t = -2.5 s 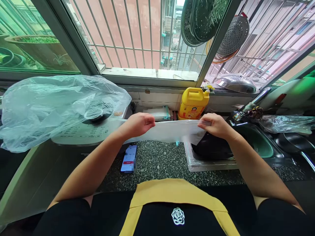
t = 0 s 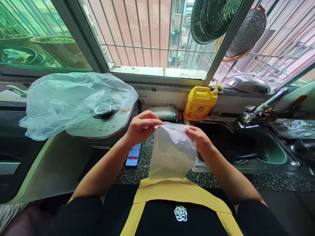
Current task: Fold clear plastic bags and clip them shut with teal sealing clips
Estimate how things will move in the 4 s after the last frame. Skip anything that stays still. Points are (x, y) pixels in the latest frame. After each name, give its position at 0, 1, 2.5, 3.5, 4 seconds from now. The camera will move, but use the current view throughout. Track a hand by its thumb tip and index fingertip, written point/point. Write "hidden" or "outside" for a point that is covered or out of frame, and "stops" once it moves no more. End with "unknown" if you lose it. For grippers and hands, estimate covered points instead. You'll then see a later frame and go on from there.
clear plastic bag: (172, 149) (179, 137) (172, 144) (168, 150) (168, 143)
left hand: (160, 125)/(164, 127) (162, 132)/(164, 133) (165, 145)/(164, 146) (163, 133)/(161, 138) (153, 131)/(152, 136)
right hand: (185, 128)/(184, 132) (196, 132)/(196, 132) (176, 130)/(179, 133) (173, 139)/(181, 143) (185, 136)/(188, 140)

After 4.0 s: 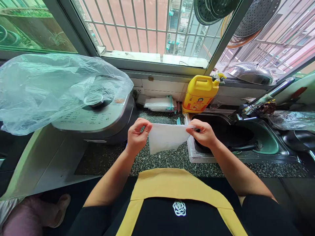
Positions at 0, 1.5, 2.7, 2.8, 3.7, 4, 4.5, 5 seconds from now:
clear plastic bag: (167, 136) (173, 134) (173, 133) (174, 134) (178, 138) (174, 138) (175, 141) (176, 138)
left hand: (151, 124)/(150, 130) (170, 124)/(168, 129) (160, 123)/(158, 127) (164, 123)/(161, 128) (172, 131)/(170, 135) (170, 131)/(168, 131) (142, 142)/(145, 140) (169, 130)/(168, 132)
right hand: (186, 129)/(188, 133) (179, 135)/(180, 123) (187, 138)/(188, 137) (187, 136)/(189, 127) (182, 120)/(181, 126) (178, 115)/(179, 123) (180, 119)/(183, 126) (180, 118)/(182, 125)

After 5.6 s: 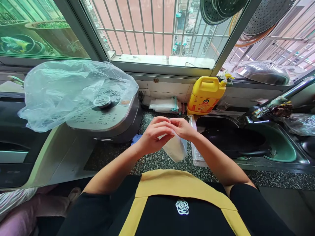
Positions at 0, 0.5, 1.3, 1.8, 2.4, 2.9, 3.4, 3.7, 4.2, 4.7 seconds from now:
clear plastic bag: (176, 147) (169, 132) (174, 147) (168, 142) (174, 150) (173, 150) (169, 148) (168, 145) (168, 148) (171, 147)
left hand: (175, 134)/(173, 137) (156, 124)/(156, 126) (174, 133)/(174, 135) (166, 123)/(166, 127) (175, 131)/(174, 133) (173, 138)/(170, 131) (168, 138)/(166, 141) (172, 136)/(168, 140) (172, 134)/(171, 137) (171, 136)/(170, 141)
right hand: (165, 125)/(167, 129) (190, 126)/(183, 128) (172, 135)/(172, 137) (175, 139)/(176, 143) (174, 139)/(175, 138) (176, 137)/(177, 143) (176, 141)/(174, 143) (178, 138)/(176, 142) (173, 143)/(174, 147) unknown

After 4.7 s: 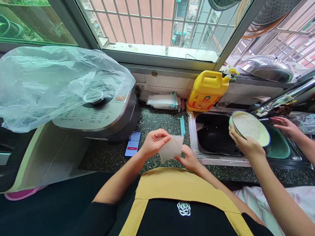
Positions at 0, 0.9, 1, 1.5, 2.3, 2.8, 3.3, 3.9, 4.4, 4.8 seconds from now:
clear plastic bag: (171, 148) (173, 153) (172, 154) (176, 151) (169, 150) (169, 148) (169, 148) (166, 146) (163, 147) (160, 142)
teal sealing clip: (183, 125) (183, 125) (183, 125) (183, 125) (183, 125) (183, 125) (183, 125) (183, 125) (181, 117) (171, 124)
left hand: (172, 137)/(170, 142) (168, 141)/(166, 146) (166, 142)/(166, 144) (177, 155)/(176, 156) (171, 150)/(171, 151) (164, 149)/(171, 147) (163, 148)/(171, 148) (160, 147)/(167, 148) (158, 146)/(164, 146) (156, 138)/(162, 137)

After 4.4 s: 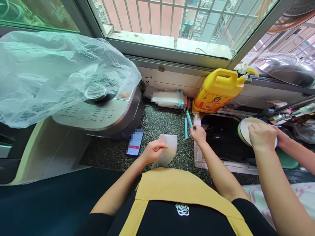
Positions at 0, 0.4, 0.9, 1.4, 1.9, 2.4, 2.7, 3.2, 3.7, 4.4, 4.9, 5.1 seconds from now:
clear plastic bag: (167, 149) (165, 144) (167, 147) (164, 147) (161, 150) (163, 153) (165, 154) (158, 151) (159, 149) (165, 152) stops
teal sealing clip: (190, 120) (181, 133) (176, 140) (179, 140) (176, 144) (174, 147) (173, 147) (163, 141) (165, 140) (172, 146) (173, 146) (180, 145)
left hand: (161, 148)/(169, 149) (160, 140)/(167, 139) (162, 140)/(167, 138) (164, 134)/(164, 139) (161, 137)/(161, 142) (163, 139)/(163, 145) (166, 140)/(166, 146) (156, 137)/(157, 142) (157, 136)/(158, 142) (164, 140)/(165, 146) (164, 140)/(165, 145) (163, 139)/(163, 143)
right hand: (191, 128)/(191, 128) (190, 138)/(188, 136) (188, 143)/(186, 141) (189, 143)/(189, 138) (188, 147)/(187, 144) (181, 149)/(180, 145) (181, 149)/(178, 145) (169, 143)/(168, 141) (171, 141)/(168, 139) (180, 148)/(176, 144) (181, 148)/(178, 145) (188, 147)/(185, 144)

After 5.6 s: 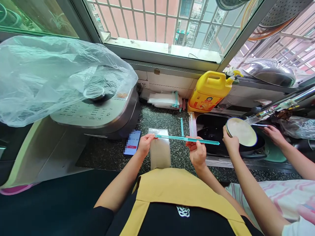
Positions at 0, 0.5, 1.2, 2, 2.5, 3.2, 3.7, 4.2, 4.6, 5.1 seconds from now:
clear plastic bag: (159, 149) (161, 147) (168, 151) (168, 149) (169, 150) (169, 151) stops
teal sealing clip: (186, 139) (191, 142) (186, 142) (188, 144) (189, 147) (190, 146) (189, 146) (187, 144) (176, 141) (167, 142)
left hand: (156, 134)/(157, 137) (158, 136)/(160, 140) (167, 147)/(167, 151) (169, 143)/(167, 146) (170, 142)/(167, 146) (166, 136)/(165, 139) (164, 136)/(161, 143) (162, 137)/(160, 142) (162, 137)/(161, 143) (164, 140)/(163, 146)
right hand: (197, 140)/(194, 137) (193, 142)/(193, 142) (223, 128)/(219, 127) (226, 132)/(217, 128) (224, 130)/(216, 129) (184, 146)/(188, 146) (182, 144)/(186, 142) (188, 146)/(189, 139) (184, 148)/(183, 140) (181, 148)/(176, 140)

